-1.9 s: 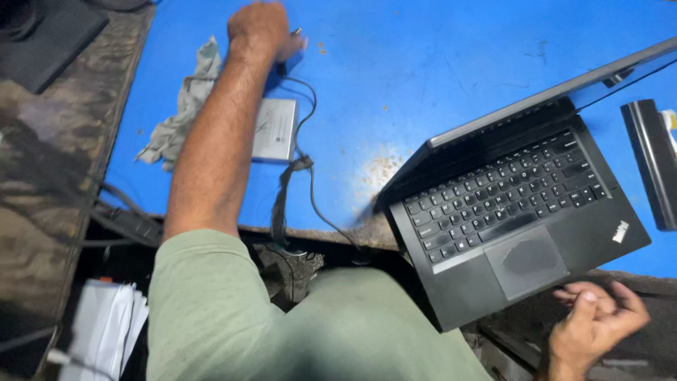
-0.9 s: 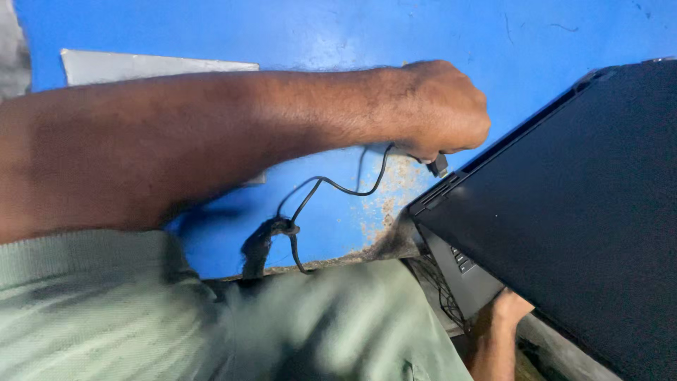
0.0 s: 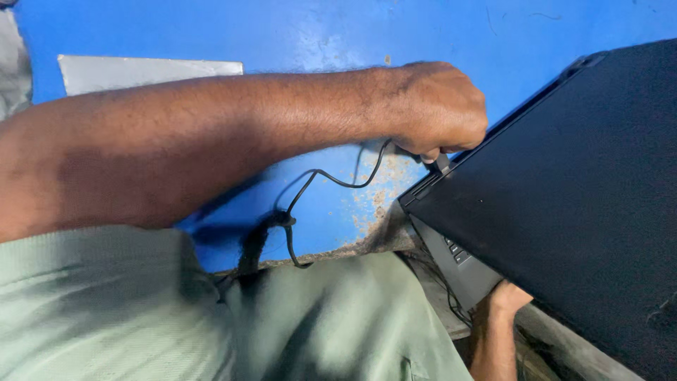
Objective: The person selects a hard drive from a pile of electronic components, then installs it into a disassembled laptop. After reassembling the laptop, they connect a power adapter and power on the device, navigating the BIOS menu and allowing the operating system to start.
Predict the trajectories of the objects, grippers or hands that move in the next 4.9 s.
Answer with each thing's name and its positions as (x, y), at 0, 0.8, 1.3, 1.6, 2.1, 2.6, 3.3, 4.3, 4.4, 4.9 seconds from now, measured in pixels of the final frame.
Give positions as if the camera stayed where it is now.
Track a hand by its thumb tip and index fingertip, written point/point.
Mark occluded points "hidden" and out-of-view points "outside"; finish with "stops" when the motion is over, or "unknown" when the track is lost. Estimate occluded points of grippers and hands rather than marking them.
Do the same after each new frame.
black ThinkPad laptop: (555, 212) (451, 147) (349, 90) (347, 69) (354, 83) (357, 82) (400, 107) (407, 116) (400, 118) (400, 118)
black power adapter cable with plug: (370, 180) (295, 164) (188, 212) stops
left hand: (433, 163)/(439, 150) (374, 98)/(378, 77) outside outside (154, 23)/outside (162, 61)/(141, 31) (208, 80)/(204, 51) (297, 141)/(275, 59) (282, 160)/(272, 62) (266, 143)/(276, 67)
right hand: (525, 260)/(529, 252) (468, 292)/(486, 248) (545, 145)/(544, 117) (514, 37)/(512, 10) (496, 31)/(493, 12) (519, 17)/(514, 14) outside/(529, 36) (558, 8)/(528, 38) (560, 8)/(531, 38) (557, 45)/(542, 55)

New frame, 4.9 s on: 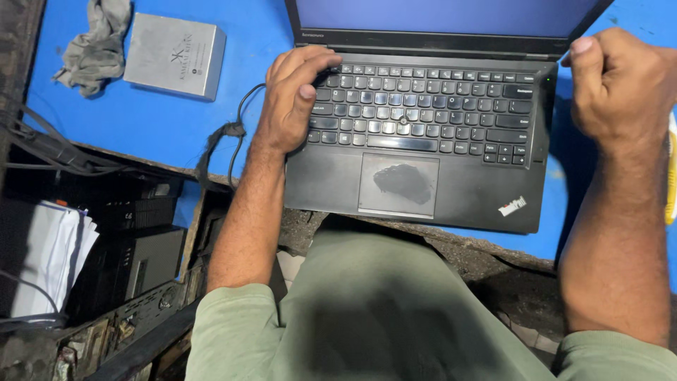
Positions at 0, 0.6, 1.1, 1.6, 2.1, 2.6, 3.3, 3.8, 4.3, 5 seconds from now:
left hand: (306, 88)/(334, 58) (338, 101)/(331, 62) (339, 95)/(329, 60) (337, 89)/(329, 55) (336, 87)/(329, 59) (335, 86)/(331, 58) (282, 110)/(285, 81) (296, 101)/(295, 85) (298, 103)/(298, 86) (294, 115)/(313, 99)
right hand: (591, 56)/(582, 69) (569, 59)/(572, 72) (586, 67)/(574, 80) (515, 233)/(507, 238) (490, 259)/(492, 265) (481, 283)/(494, 290) (495, 174)/(506, 155) (517, 174)/(510, 157) (500, 173)/(505, 159) (497, 168)/(504, 159)

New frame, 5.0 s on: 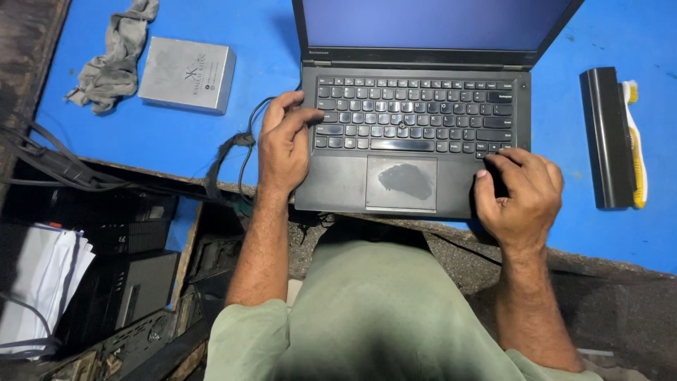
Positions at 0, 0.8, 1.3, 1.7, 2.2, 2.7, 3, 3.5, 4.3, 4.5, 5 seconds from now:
left hand: (300, 127)/(318, 113) (307, 135)/(312, 104) (313, 138)/(312, 103) (312, 133)/(312, 104) (307, 130)/(314, 107) (306, 130)/(313, 109) (309, 130)/(313, 109) (309, 126)/(313, 105) (287, 107)/(286, 83) (287, 107)/(288, 84) (301, 114)/(305, 94)
right hand: (486, 169)/(492, 160) (491, 173)/(494, 162) (490, 173)/(494, 162) (493, 171)/(498, 161) (492, 169)/(499, 159) (490, 168)/(495, 159) (481, 170)/(490, 156) (490, 169)/(505, 151) (482, 169)/(488, 152) (481, 170)/(491, 151) (465, 172)/(502, 127)

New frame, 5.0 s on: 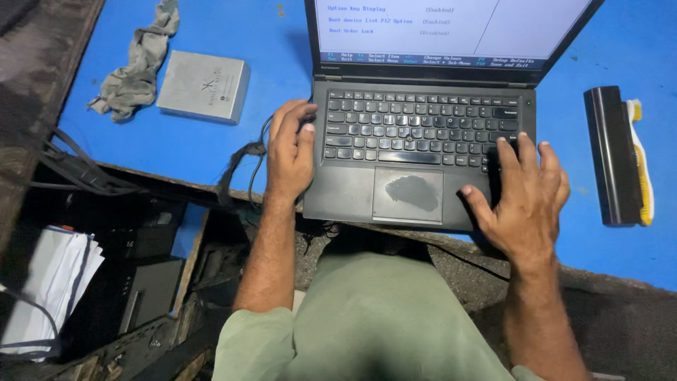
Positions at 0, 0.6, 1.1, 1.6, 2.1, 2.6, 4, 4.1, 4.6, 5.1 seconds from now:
left hand: (307, 127)/(311, 108) (308, 128)/(313, 112) (310, 127)/(316, 110) (309, 126)/(316, 111) (340, 126)/(340, 104) (416, 106)/(434, 97) (292, 147)/(281, 125) (283, 153)/(274, 134) (314, 144)/(304, 129) (280, 180)/(296, 169)
right hand: (465, 188)/(501, 145) (478, 184)/(502, 167) (482, 185)/(504, 168) (482, 184)/(507, 167) (484, 185)/(502, 171) (478, 186)/(500, 167) (457, 196)/(517, 141) (466, 195)/(528, 143) (507, 169)/(527, 150) (543, 170)/(566, 157)

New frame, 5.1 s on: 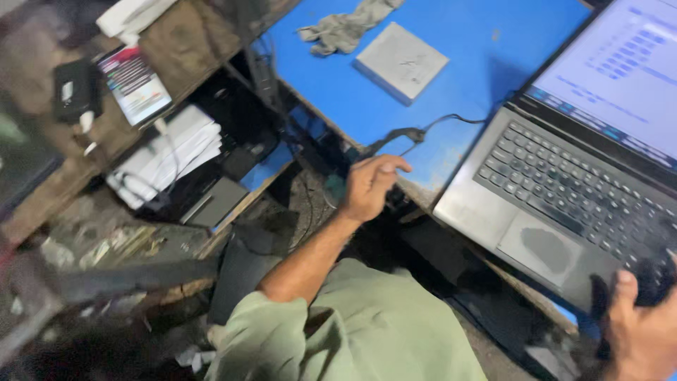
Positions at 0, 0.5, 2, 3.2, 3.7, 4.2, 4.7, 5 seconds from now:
left hand: (393, 165)/(406, 164) (450, 208)/(454, 175) (454, 219)/(465, 177) (489, 178)/(486, 141) (466, 205)/(468, 167) (461, 212)/(465, 174) stops
right hand: (618, 280)/(646, 278) (603, 303)/(666, 314) (648, 307)/(666, 302) (618, 308)/(644, 301) (618, 318)/(640, 317) (610, 335)/(641, 333) (615, 324)/(644, 326) (615, 322)/(644, 324)

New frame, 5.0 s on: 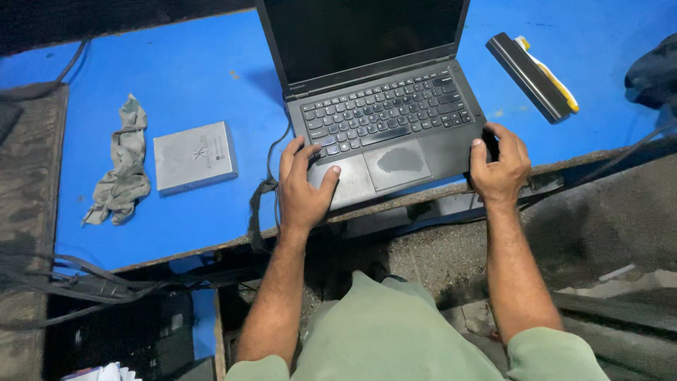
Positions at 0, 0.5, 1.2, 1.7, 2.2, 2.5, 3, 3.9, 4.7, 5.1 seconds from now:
right hand: (480, 141)/(490, 126) (479, 143)/(486, 128) (480, 139)/(491, 123) (481, 128)/(489, 114) (468, 129)/(479, 115) (470, 126)/(479, 116) (487, 129)/(490, 113) (491, 116)/(488, 107) (480, 121)/(482, 114) (473, 123)/(478, 114)

